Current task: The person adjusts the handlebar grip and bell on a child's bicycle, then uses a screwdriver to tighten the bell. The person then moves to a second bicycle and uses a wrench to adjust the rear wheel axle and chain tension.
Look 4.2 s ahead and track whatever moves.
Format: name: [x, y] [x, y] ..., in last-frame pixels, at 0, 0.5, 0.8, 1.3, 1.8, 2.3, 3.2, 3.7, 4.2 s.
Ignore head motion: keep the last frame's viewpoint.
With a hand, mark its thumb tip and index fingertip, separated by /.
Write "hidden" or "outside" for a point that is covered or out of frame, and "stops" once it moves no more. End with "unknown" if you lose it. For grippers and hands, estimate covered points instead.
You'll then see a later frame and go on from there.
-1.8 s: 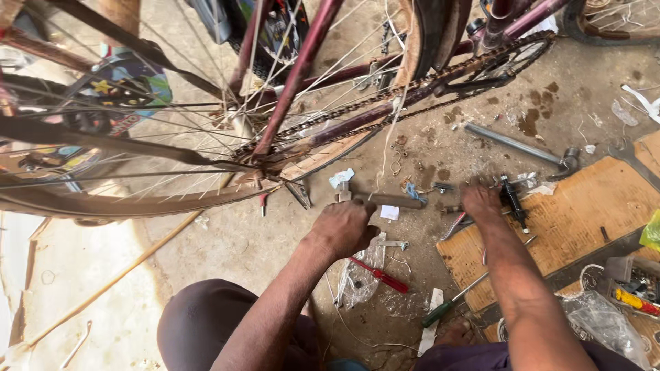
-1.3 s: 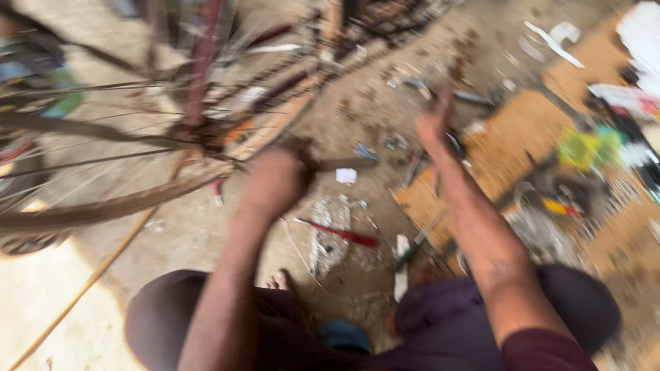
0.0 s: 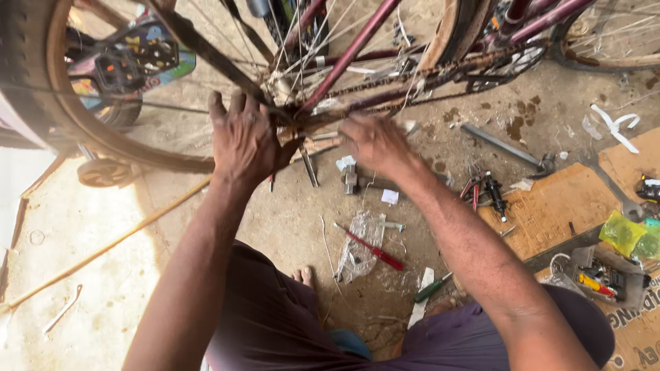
silver ring spanner: [361, 134] [354, 208] [382, 180] [370, 138] [363, 137] [329, 162] [359, 148] [328, 164] [359, 145]
maroon bicycle: [407, 88] [422, 89] [423, 87] [422, 88] [417, 83] [420, 89] stops
left hand: [300, 139]/[272, 108] [308, 130]/[286, 113] [307, 136]/[282, 106] [305, 149]/[279, 99] [304, 132]/[279, 100] [309, 134]/[276, 93] [300, 146]/[267, 108] [305, 144]/[276, 104] [306, 143]/[278, 105]
right hand: [340, 138]/[345, 135] [351, 196]/[346, 197] [377, 181]/[370, 176] [355, 144]/[365, 142] [363, 147]/[380, 135] [327, 156]/[337, 163] [370, 152]/[367, 143] [331, 164]/[330, 157] [344, 148]/[341, 147]

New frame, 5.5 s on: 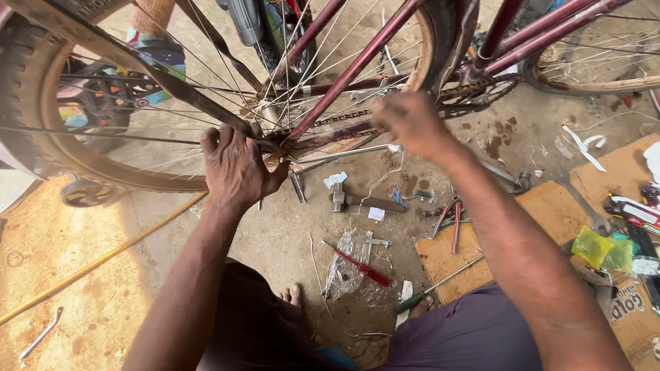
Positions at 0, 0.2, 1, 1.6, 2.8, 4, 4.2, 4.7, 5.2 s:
silver ring spanner: [345, 154] [345, 154] [347, 137] [339, 161] [335, 151] [335, 151] [335, 151] [346, 154] [385, 265]
left hand: [284, 160]/[262, 132] [283, 159]/[269, 134] [289, 159]/[269, 134] [291, 163]/[267, 125] [287, 160]/[266, 127] [285, 159]/[263, 129] [285, 156]/[264, 130] [288, 155]/[272, 130] [280, 147]/[268, 139]
right hand: [384, 110]/[381, 124] [559, 74]/[512, 103] [386, 122]/[379, 137] [336, 164]/[353, 158] [573, 103]/[529, 124] [409, 84]/[400, 102] [530, 104]/[492, 118] [375, 135]/[380, 140] [390, 106]/[404, 92]

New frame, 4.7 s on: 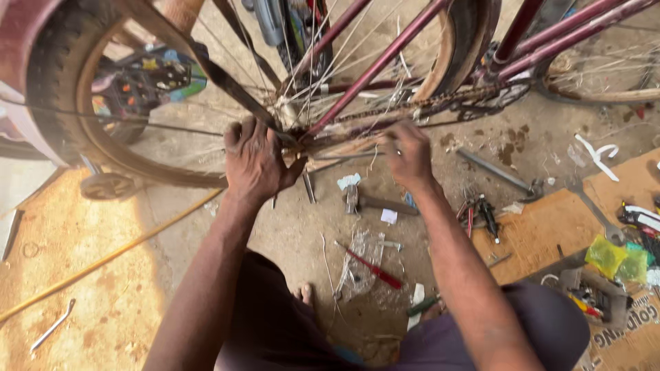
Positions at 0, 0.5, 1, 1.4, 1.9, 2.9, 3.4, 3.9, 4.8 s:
silver ring spanner: [356, 156] [394, 266] stops
maroon bicycle: [410, 113] [399, 122] [413, 115] [436, 120] [445, 111] [494, 122] [487, 125] [453, 116] [460, 112]
left hand: [302, 156]/[286, 132] [293, 149]/[282, 141] [294, 144]/[284, 137] [275, 136]/[276, 145] [343, 91]/[316, 82] [458, 21]/[453, 15] [453, 32]/[442, 6] [386, 13]/[383, 8] [395, 31]/[397, 32]
right hand: [387, 136]/[391, 142] [403, 108]/[416, 94] [330, 248]/[330, 247] [442, 225]/[435, 208] outside [545, 241]/[550, 209] [549, 238]/[551, 219] [610, 206]/[616, 193] outside

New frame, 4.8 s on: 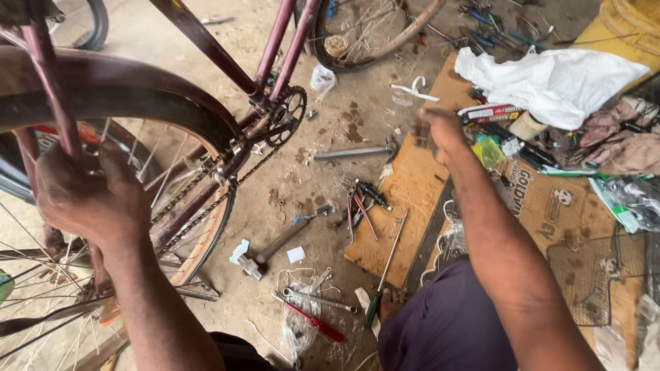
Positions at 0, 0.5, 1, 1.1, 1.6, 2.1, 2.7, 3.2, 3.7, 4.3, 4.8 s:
left hand: [94, 166]/[93, 168] [96, 154]/[90, 173] [94, 157]/[80, 167] [98, 159]/[81, 169] [103, 146]/[89, 171] [93, 157]/[90, 176] [98, 160]/[89, 168] [102, 165]/[91, 183] [103, 163]/[93, 183] [97, 163]/[96, 179] [99, 165]/[95, 177]

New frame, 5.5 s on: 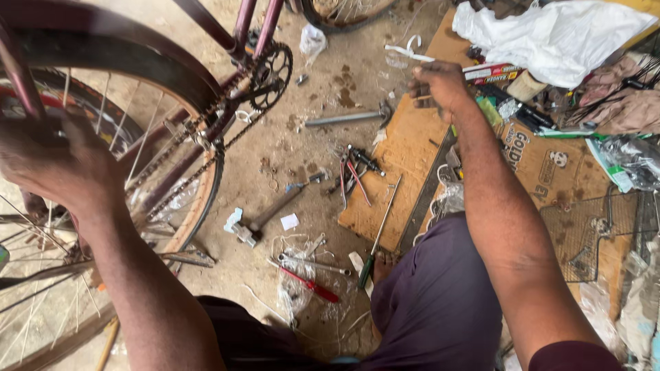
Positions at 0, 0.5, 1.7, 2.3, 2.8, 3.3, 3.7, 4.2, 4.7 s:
maroon bicycle: [202, 141] [207, 142] [194, 142] [207, 130] [214, 127] [165, 157] [174, 140] [172, 151] [177, 146]
left hand: [54, 121]/[46, 120] [70, 128]/[62, 97] [46, 123]/outside [79, 119]/[78, 118] [93, 109]/[91, 94] [51, 139]/[14, 120] [88, 141]/[56, 126] [61, 137]/[16, 124] [184, 174]/[170, 135]
right hand: [417, 72]/[415, 75] [420, 71]/[418, 75] [417, 71]/[414, 74] [436, 91]/[435, 99] [424, 92]/[426, 95] [322, 168]/[320, 148] [299, 168]/[295, 154] [320, 167]/[320, 155] [292, 239]/[295, 239]

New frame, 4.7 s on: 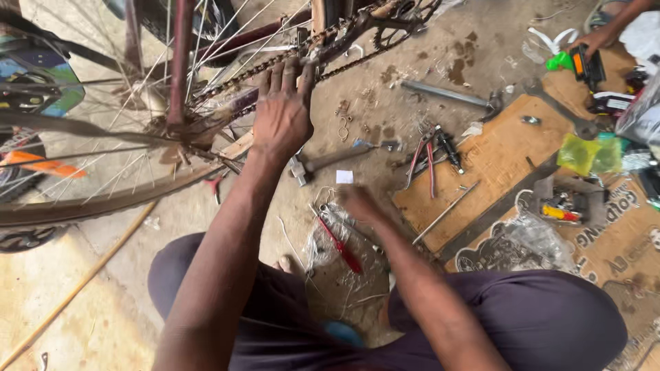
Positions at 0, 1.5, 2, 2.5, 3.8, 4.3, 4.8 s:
red-handled screwdriver: [337, 241] [416, 202] [380, 125] [369, 137] [373, 126] [393, 123] [347, 149]
maroon bicycle: [304, 64] [313, 71] [318, 70] [318, 71] [317, 69] [326, 66] [324, 75]
left hand: [293, 97]/[308, 51] [312, 83]/[306, 82] [327, 82]/[311, 83] [320, 81]/[309, 83] [312, 84]/[310, 78] [293, 93]/[323, 58] [305, 103]/[324, 55]
right hand: [341, 198]/[343, 199] [423, 194]/[422, 190] [407, 153]/[403, 140] [400, 155]/[386, 150] [398, 143]/[393, 137] [390, 153]/[389, 135] [356, 175]/[355, 160]

